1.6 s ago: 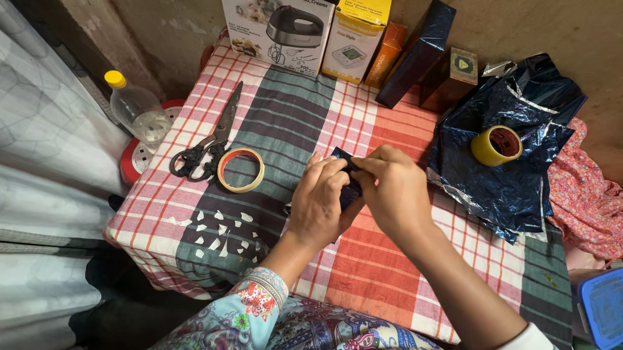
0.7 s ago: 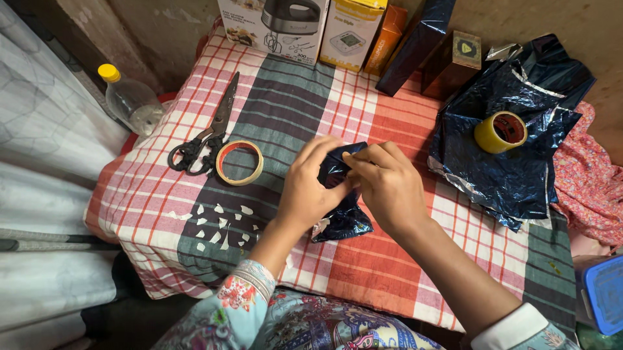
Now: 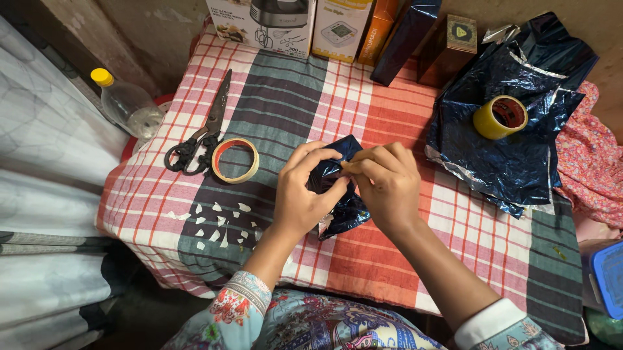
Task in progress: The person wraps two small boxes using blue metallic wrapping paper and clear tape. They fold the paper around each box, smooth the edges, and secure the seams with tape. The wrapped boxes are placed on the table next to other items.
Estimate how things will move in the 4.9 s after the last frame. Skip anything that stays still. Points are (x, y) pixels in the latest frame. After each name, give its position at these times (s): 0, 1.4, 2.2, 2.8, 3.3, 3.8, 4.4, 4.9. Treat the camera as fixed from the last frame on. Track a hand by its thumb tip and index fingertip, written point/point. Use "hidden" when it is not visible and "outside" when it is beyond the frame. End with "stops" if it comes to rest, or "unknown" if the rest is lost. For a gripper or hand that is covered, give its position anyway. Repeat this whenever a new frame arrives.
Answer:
small box wrapped in blue metallic paper: (337, 180) (340, 138) (325, 144) (331, 146) (332, 145) (327, 142) (325, 145) (321, 147)
small white piece of tape: hidden (251, 200) (295, 173) (342, 143) (345, 146) (342, 151) (335, 148) (331, 148)
left hand: (344, 179)/(337, 156) (345, 155)/(347, 132) (332, 150)/(327, 129) (337, 159)/(334, 137) (338, 162)/(336, 140) (334, 159)/(334, 139) (330, 159)/(330, 140) (330, 163)/(328, 139)
right hand: (348, 170)/(346, 166) (252, 204)/(253, 195) (355, 191)/(351, 191) (352, 146)/(347, 144) (355, 148)/(356, 145) (354, 155)/(353, 152) (346, 154)/(341, 156) (338, 157)/(342, 165)

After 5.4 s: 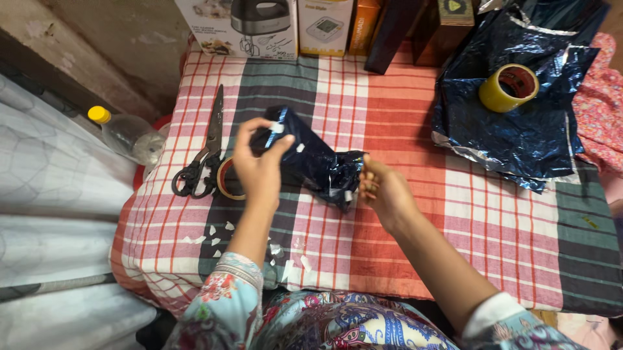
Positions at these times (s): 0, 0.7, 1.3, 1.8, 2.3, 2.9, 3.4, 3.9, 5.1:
small box wrapped in blue metallic paper: (307, 154) (363, 139) (414, 155) (425, 155) (415, 145) (423, 143) (424, 144) (422, 139) (427, 137)
small white piece of tape: (277, 127) (304, 138) hidden hidden hidden hidden hidden hidden hidden
left hand: (292, 139)/(272, 125) (328, 147)/(280, 115) (390, 196)/(368, 149) (434, 178)/(412, 130) (413, 164)/(395, 133) (421, 168)/(401, 136) (419, 172)/(404, 139) (411, 167)/(396, 132) (425, 173)/(409, 112)
right hand: (366, 156)/(367, 173) (393, 180)/(378, 197) (461, 131)/(460, 129) (432, 154)/(440, 135) (500, 128)/(496, 120) (448, 147)/(453, 128) (468, 141)/(469, 110) (511, 126)/(495, 114) (495, 143)/(502, 135)

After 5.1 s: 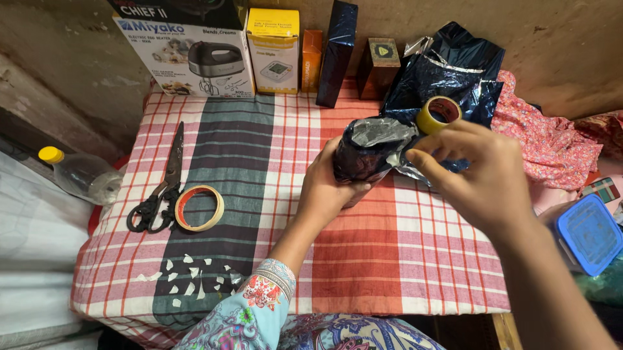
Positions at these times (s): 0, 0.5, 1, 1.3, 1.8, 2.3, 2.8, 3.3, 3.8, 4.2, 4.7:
small box wrapped in blue metallic paper: (367, 156) (368, 158) (366, 152) (362, 153) (372, 152) (375, 150) (380, 149) (362, 153) (362, 157) (365, 160) (360, 154)
small white piece of tape: hidden hidden (399, 158) (415, 155) (290, 215) (209, 255) (219, 257) stops
left hand: (369, 188)/(350, 135) (373, 185)/(353, 142) (369, 180)/(350, 149) (365, 181)/(347, 151) (367, 184)/(353, 154) (367, 177)/(352, 150) (369, 174)/(351, 149) (363, 177)/(345, 133) (360, 176)/(342, 132) (373, 177)/(356, 138) (364, 167)/(349, 134)
right hand: (412, 156)/(418, 149) (392, 172)/(414, 155) (406, 159)/(406, 159) (424, 160)/(411, 156) (275, 255)/(279, 250) (209, 255)/(210, 249) (230, 278)/(220, 256) (395, 197)/(397, 185) (374, 178)/(376, 146) (366, 164)/(370, 154) (404, 128)/(410, 102)

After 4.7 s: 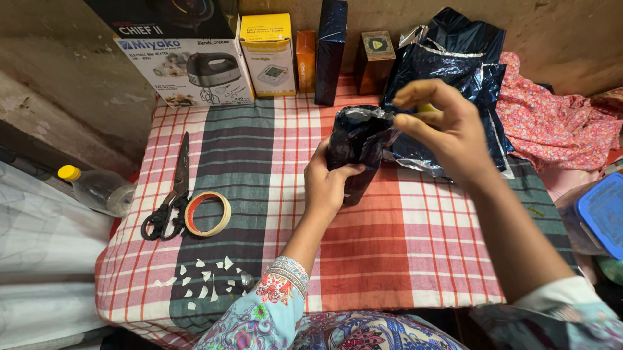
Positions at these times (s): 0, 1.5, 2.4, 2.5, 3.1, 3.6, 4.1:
small box wrapped in blue metallic paper: (356, 154) (361, 161) (361, 159) (360, 159) (355, 170) stops
left hand: (361, 167)/(345, 134) (367, 181)/(353, 143) (363, 172)/(330, 136) (358, 170)/(325, 136) (352, 168)/(338, 158) (353, 164)/(345, 162) (351, 165)/(344, 160)
right hand: (393, 126)/(399, 99) (358, 146)/(357, 133) (372, 180)/(367, 157) (373, 176)/(365, 158) (371, 171)/(367, 161) (367, 179)/(373, 157) (379, 159)/(379, 151)

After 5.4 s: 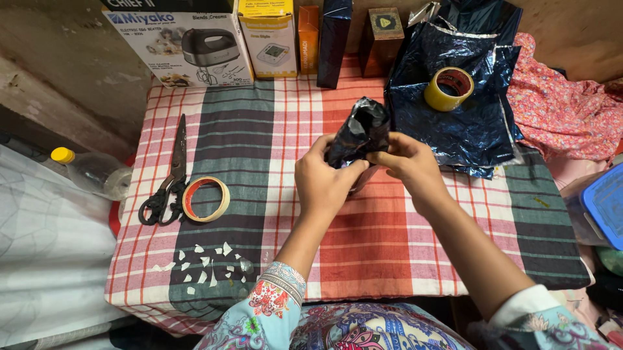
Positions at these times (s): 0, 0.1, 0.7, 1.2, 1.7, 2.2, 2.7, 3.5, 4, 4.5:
small box wrapped in blue metallic paper: (357, 148) (356, 149) (352, 163) (351, 167) (352, 167) (346, 170) (340, 170) (331, 173) (329, 170) (350, 171)
left hand: (364, 161)/(345, 144) (359, 155)/(342, 144) (353, 155)/(347, 145) (358, 165)/(349, 154) (354, 154)/(343, 150) (341, 159)/(334, 165) (324, 154)/(325, 159) (307, 148)/(291, 137) (340, 163)/(318, 168) (346, 161)/(325, 141)
right hand: (375, 156)/(372, 145) (375, 157)/(369, 143) (373, 163)/(367, 152) (368, 163)/(368, 157) (379, 172)/(381, 164) (371, 170)/(373, 163) (363, 172)/(361, 162) (357, 180)/(352, 169) (353, 179)/(350, 168) (371, 165)/(376, 139)

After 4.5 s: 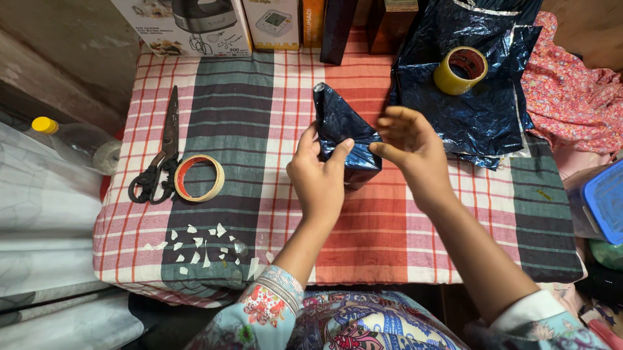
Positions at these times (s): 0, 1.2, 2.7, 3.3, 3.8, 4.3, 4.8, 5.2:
left hand: (349, 140)/(327, 118) (342, 127)/(307, 103) (353, 143)/(305, 114) (350, 140)/(338, 123) (345, 133)/(336, 125) (341, 126)/(337, 113) (337, 121)/(334, 112) (344, 123)/(336, 113)
right hand: (374, 145)/(381, 118) (354, 139)/(351, 130) (358, 136)/(348, 125) (359, 130)/(354, 125) (355, 123)/(354, 111) (358, 106)/(357, 91) (350, 127)/(342, 107) (354, 99)/(353, 82)

